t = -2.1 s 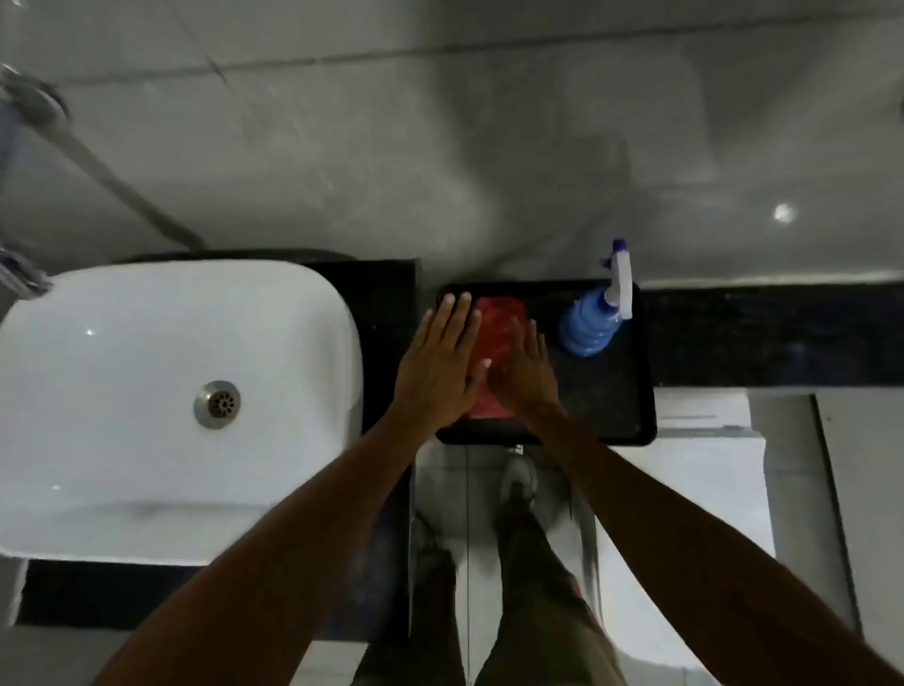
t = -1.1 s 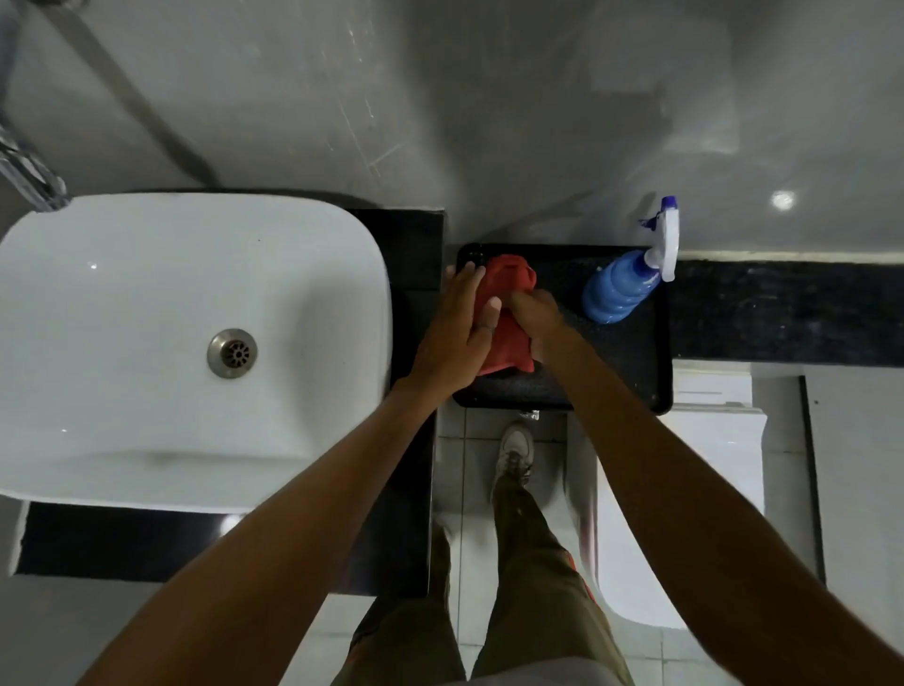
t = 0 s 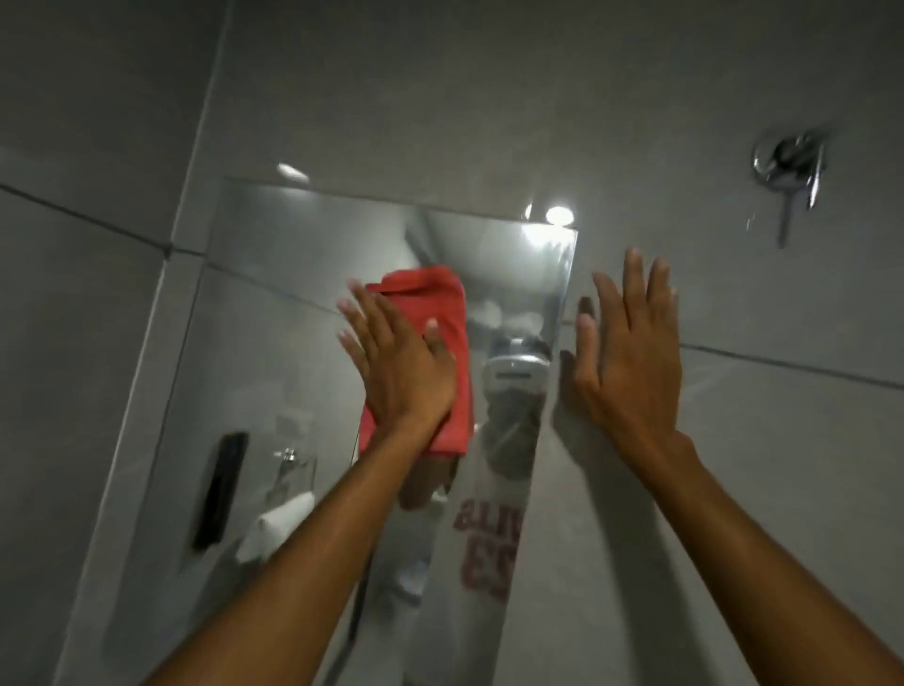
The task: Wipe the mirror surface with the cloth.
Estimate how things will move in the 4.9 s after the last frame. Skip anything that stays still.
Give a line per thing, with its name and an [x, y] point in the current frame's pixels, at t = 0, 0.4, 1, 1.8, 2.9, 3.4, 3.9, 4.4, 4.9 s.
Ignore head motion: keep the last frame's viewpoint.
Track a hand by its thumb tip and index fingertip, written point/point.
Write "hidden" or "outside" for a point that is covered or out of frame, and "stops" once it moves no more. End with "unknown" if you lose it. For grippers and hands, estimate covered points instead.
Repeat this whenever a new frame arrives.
red cloth: [421, 356] [457, 283] [456, 263] [536, 271] [526, 273] [534, 272] [486, 532] outside [532, 282]
left hand: [409, 320]/[356, 297] [493, 251]/[479, 200] [487, 236]/[457, 183] [580, 258]/[561, 196] [566, 263]/[549, 201] [582, 259]/[562, 200] [528, 538]/[512, 477] outside/[485, 669] [580, 278]/[563, 219]
right hand: [587, 323]/[602, 283] [583, 328]/[613, 272] [603, 342]/[628, 289] [607, 314]/[633, 268] [608, 342]/[636, 294] [604, 341]/[632, 292] [565, 503]/[586, 452] [547, 590]/[568, 530] [601, 331]/[627, 281]

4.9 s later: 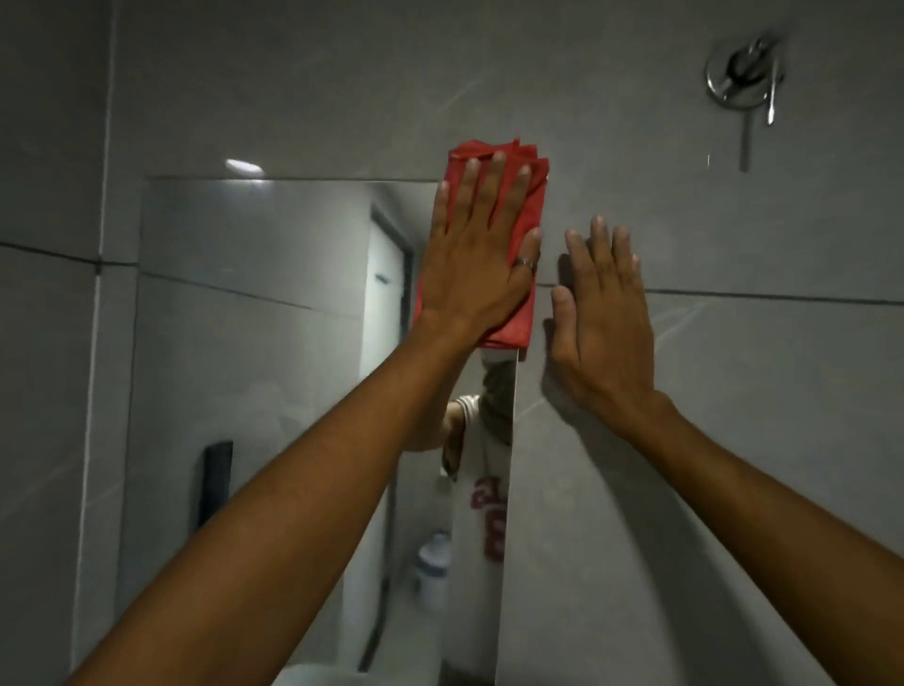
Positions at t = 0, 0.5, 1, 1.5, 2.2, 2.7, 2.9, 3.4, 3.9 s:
red cloth: [486, 245] [264, 251] [180, 312] [145, 632] [469, 674] [232, 425] [166, 336] [381, 236] [490, 372]
left hand: [536, 234]/[510, 173] [292, 228]/[259, 174] [197, 294]/[167, 249] [159, 607]/[124, 565] [507, 663]/[489, 603] [248, 398]/[219, 358] [157, 287]/[112, 261] [422, 217]/[379, 156] [543, 365]/[515, 305]
right hand: [562, 287]/[584, 230] [353, 271]/[364, 208] [254, 331]/[263, 268] [291, 551]/[289, 483] [522, 570]/[513, 497] [364, 465]/[353, 396] [352, 374]/[354, 312] [524, 297]/[542, 236] [568, 364]/[582, 307]

